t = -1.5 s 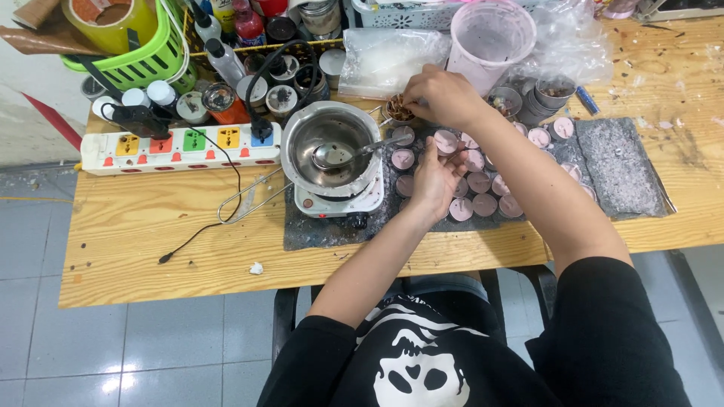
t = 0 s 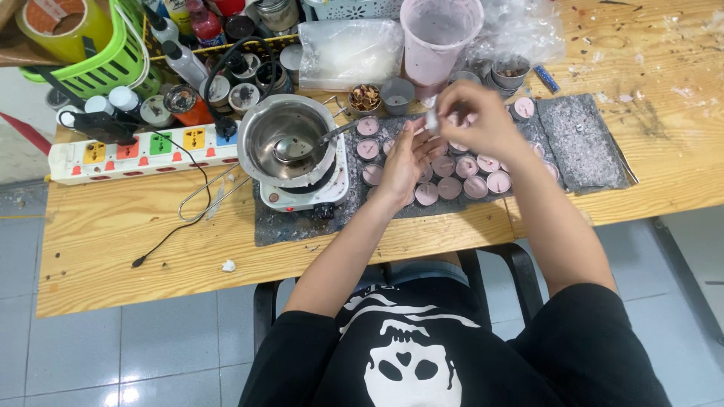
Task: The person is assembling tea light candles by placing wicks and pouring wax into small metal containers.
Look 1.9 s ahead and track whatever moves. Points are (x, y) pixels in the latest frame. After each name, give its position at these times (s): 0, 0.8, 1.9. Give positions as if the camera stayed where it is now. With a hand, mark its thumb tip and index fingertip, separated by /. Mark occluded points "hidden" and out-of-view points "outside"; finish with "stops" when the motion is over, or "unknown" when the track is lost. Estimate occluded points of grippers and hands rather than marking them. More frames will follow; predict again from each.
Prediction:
pink tea light candle: (431, 120) (529, 152) (533, 158)
left hand: (407, 124)/(428, 122) (460, 189)/(458, 157) (394, 121)/(414, 110)
right hand: (440, 125)/(443, 118) (536, 152)/(553, 132) (417, 144)/(419, 114)

